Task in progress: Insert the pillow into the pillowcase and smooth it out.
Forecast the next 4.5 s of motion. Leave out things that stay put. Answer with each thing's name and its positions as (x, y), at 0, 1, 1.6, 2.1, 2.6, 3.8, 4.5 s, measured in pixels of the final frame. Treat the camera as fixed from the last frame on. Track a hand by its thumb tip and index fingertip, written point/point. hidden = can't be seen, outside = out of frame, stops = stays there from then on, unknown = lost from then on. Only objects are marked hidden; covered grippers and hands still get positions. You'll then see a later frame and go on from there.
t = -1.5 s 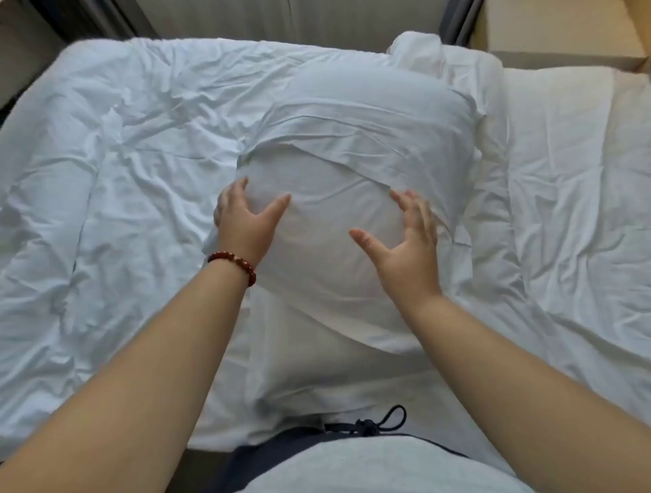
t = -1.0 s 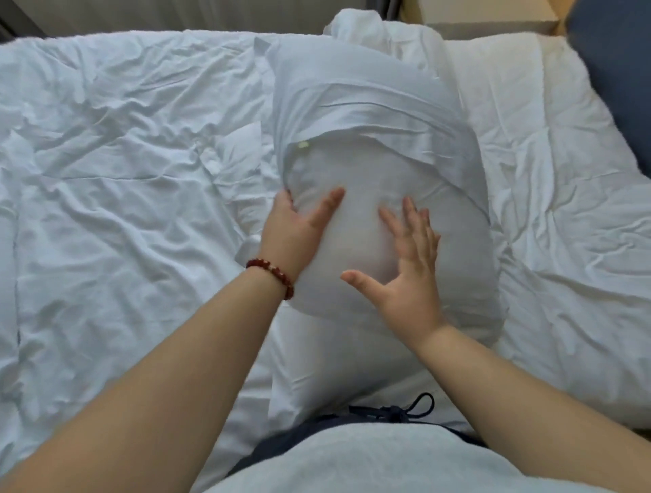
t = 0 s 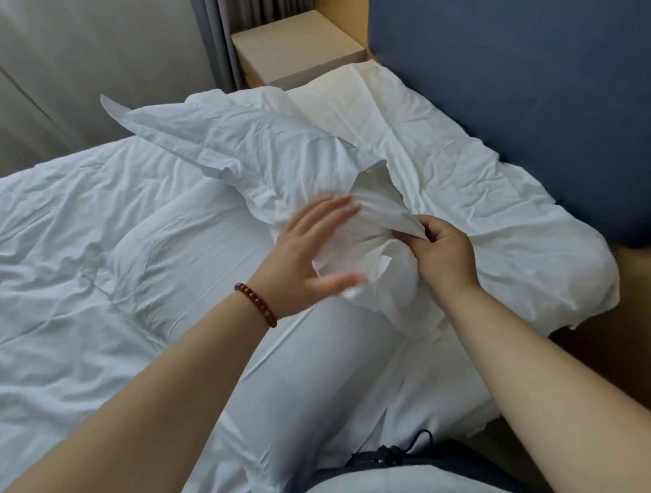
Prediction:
white pillow in pillowcase: (305, 183) (437, 126) (451, 160) (449, 148) (463, 144) (515, 85) (578, 24)
left hand: (366, 270)/(357, 206) (495, 176)/(472, 142) (473, 207)/(449, 182) (483, 201)/(449, 186) (493, 187)/(463, 166) (549, 23)/(514, 42) outside
right hand: (393, 229)/(397, 218) (501, 188)/(510, 170) (498, 186)/(519, 166) (480, 186)/(490, 166) (492, 185)/(498, 169) (544, 76)/(574, 62) outside

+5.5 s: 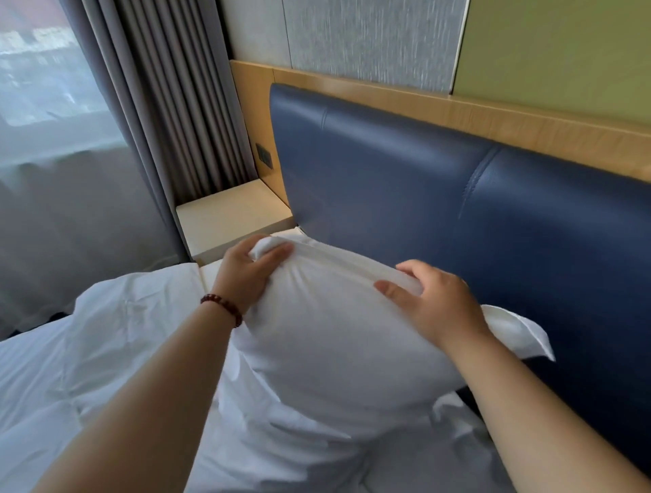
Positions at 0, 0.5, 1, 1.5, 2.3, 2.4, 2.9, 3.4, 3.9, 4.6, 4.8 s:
white pillow in pillowcase: (341, 361) (284, 371) (234, 340) (193, 347) (253, 190) (273, 197) (298, 218) (298, 218) (291, 242) (285, 244) (285, 239)
left hand: (289, 246)/(285, 247) (201, 248)/(201, 246) (196, 247)/(196, 245) (154, 235)/(163, 240) (199, 55)/(203, 72) (226, 85)/(235, 98) (271, 181)/(258, 174) (261, 206)/(256, 204) (235, 310)/(223, 339) (211, 284)/(201, 299) (214, 293)/(207, 306)
right hand: (373, 280)/(391, 273) (370, 305)/(389, 281) (268, 272)/(311, 252) (257, 258)/(291, 245) (310, 103)/(337, 105) (327, 131)/(351, 133) (326, 173)/(351, 176) (256, 186)/(263, 158) (263, 224)/(270, 190) (268, 240)/(281, 214) (248, 277)/(247, 255)

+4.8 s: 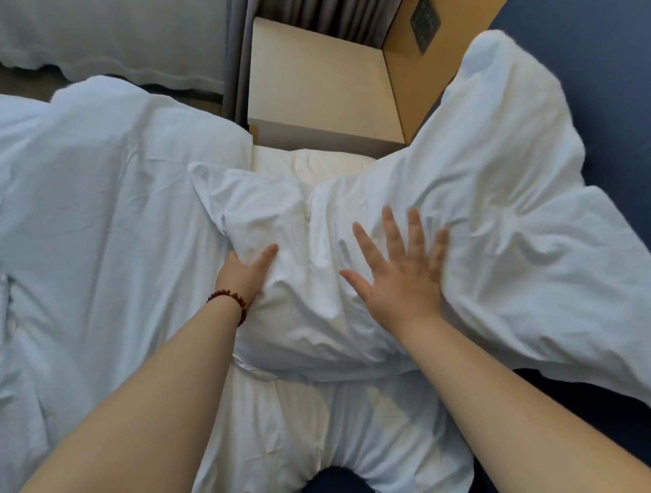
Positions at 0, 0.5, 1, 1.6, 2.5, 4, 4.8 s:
white pillow in pillowcase: (437, 239) (408, 247) (399, 251) (360, 266) (335, 281) (381, 292) (443, 261)
left hand: (273, 240)/(249, 240) (241, 271)/(233, 282) (213, 313)/(227, 316) (166, 303)/(186, 314) (175, 364)/(184, 369) (299, 344)/(286, 298) (397, 245)/(379, 211)
right hand: (346, 267)/(362, 222) (289, 283)/(307, 243) (276, 285)/(299, 248) (220, 307)/(238, 264) (211, 363)/(229, 320) (370, 342)/(411, 360) (502, 289)/(515, 291)

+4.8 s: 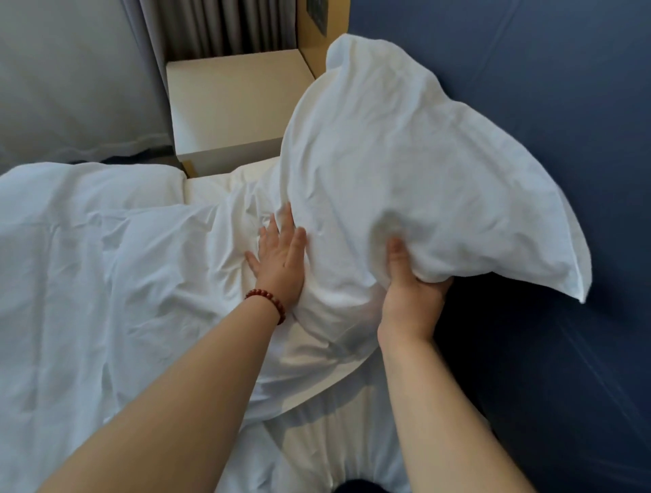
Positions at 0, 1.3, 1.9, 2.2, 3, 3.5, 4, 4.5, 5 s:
white pillow in pillowcase: (351, 229) (372, 217) (353, 241) (329, 240) (303, 254) (285, 258) (285, 259) (276, 269) (275, 274)
left hand: (297, 228)/(283, 201) (335, 224)/(325, 188) (196, 295)/(198, 296) (173, 250)/(177, 250) (167, 259)/(187, 269) (156, 279)/(155, 287) (172, 308)/(181, 319) (169, 331)/(174, 339) (153, 340)/(166, 356)
right hand: (397, 237)/(442, 235) (422, 261)/(489, 251) (258, 324)/(267, 283) (235, 289)/(249, 253) (170, 268)/(186, 225) (203, 270)/(206, 236) (202, 276)/(205, 242) (181, 331)/(188, 289) (200, 322)/(204, 289)

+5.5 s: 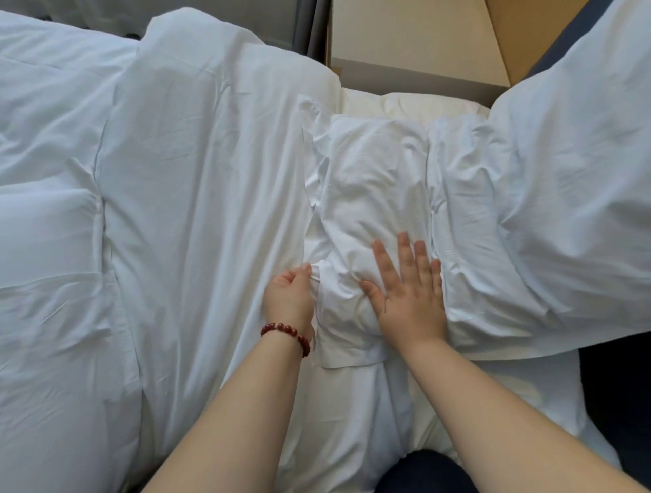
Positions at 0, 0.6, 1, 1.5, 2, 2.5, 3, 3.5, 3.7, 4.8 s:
white pillow in pillowcase: (493, 219) (501, 214) (515, 205) (528, 210) (540, 211) (601, 210) (600, 213) (570, 210) (570, 213) (583, 214)
left hand: (308, 267)/(317, 274) (290, 295)/(291, 296) (385, 164)/(372, 130) (398, 156)/(393, 129) (392, 164)/(387, 141) outside outside outside outside outside
right hand: (363, 281)/(380, 242) (366, 307)/(382, 262) (416, 159)/(429, 127) (422, 176)/(430, 151) (438, 154)/(449, 116) outside outside outside outside outside

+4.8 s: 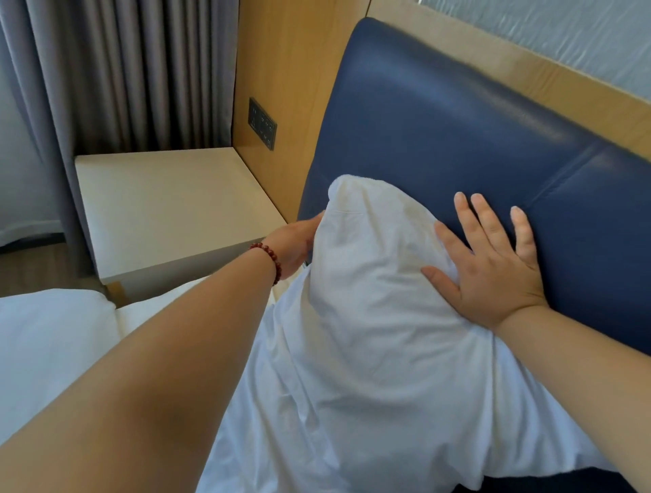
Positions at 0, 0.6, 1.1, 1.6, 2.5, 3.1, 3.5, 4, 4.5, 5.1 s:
white pillow in pillowcase: (376, 356) (378, 348) (377, 344) (367, 340) (403, 376) (359, 354) (323, 441) stops
left hand: (337, 217)/(342, 226) (320, 212)/(329, 217) (278, 236)/(292, 228) (298, 195)/(311, 198) (435, 310)/(425, 264) outside outside outside outside outside
right hand: (427, 259)/(448, 217) (428, 258)/(449, 217) (429, 257)/(447, 218) (430, 258)/(449, 219) (459, 394)/(467, 341) outside/(336, 474) outside outside outside outside

